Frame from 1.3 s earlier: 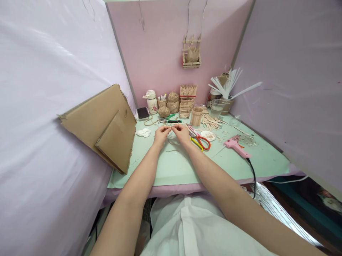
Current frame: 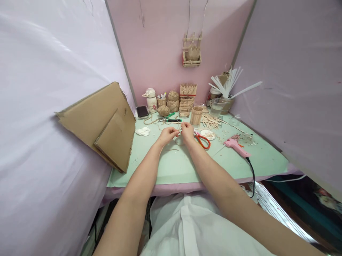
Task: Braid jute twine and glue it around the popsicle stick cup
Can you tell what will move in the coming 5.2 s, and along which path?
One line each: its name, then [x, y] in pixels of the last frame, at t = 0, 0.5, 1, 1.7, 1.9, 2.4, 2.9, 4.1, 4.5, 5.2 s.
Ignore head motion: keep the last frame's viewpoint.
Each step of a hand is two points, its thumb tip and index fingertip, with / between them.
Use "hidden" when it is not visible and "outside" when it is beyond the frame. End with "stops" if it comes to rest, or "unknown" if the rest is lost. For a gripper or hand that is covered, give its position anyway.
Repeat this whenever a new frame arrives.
braided jute twine strands: [180, 130] [178, 129] [177, 128] [179, 130] [179, 130] [172, 126] stops
left hand: [180, 132]/[178, 134] [178, 131]/[178, 130] [176, 129]/[176, 128] [178, 132]/[177, 132] [179, 133]/[178, 133] [171, 127]/[171, 127] [171, 129]/[173, 129] [174, 128]/[173, 131] [172, 127]/[172, 129] [172, 126]/[171, 127]

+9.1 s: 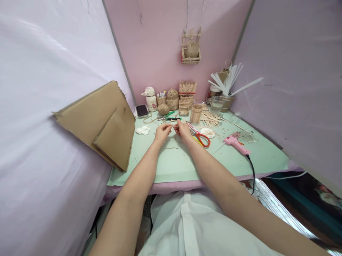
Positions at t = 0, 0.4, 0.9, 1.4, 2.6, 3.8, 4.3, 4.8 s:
right hand: [177, 117]/[174, 126] [172, 123]/[174, 125] [179, 120]/[180, 124] [180, 120]/[177, 126] [173, 124]/[174, 126] stops

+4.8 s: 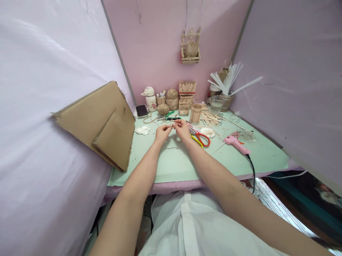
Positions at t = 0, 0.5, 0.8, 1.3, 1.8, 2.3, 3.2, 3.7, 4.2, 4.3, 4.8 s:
right hand: [173, 124]/[174, 122] [173, 124]/[174, 122] [172, 124]/[174, 123] [172, 125]/[173, 125] [172, 125]/[171, 126] [171, 125]/[170, 127] [176, 122]/[178, 125] [178, 120]/[180, 123] [178, 120]/[179, 122] [177, 121]/[179, 122] [178, 117]/[177, 124]

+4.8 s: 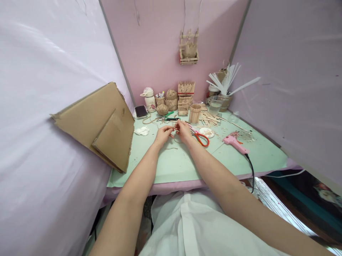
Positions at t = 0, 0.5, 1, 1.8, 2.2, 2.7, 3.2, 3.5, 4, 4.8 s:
right hand: [177, 117]/[176, 124] [172, 124]/[173, 126] [178, 120]/[179, 124] [174, 126]/[174, 124] [171, 126]/[170, 126] [171, 124]/[172, 126] [172, 125]/[174, 126] [172, 125]/[173, 125] [172, 125]/[172, 124] [172, 125]/[173, 122]

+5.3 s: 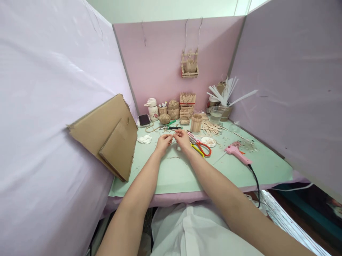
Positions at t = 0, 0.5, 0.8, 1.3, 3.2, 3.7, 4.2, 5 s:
left hand: [174, 137]/[173, 137] [172, 135]/[171, 135] [172, 136]/[171, 135] [173, 136]/[172, 136] [179, 139]/[178, 141] [177, 137]/[177, 137] [178, 139]/[178, 139] [175, 136]/[175, 136]

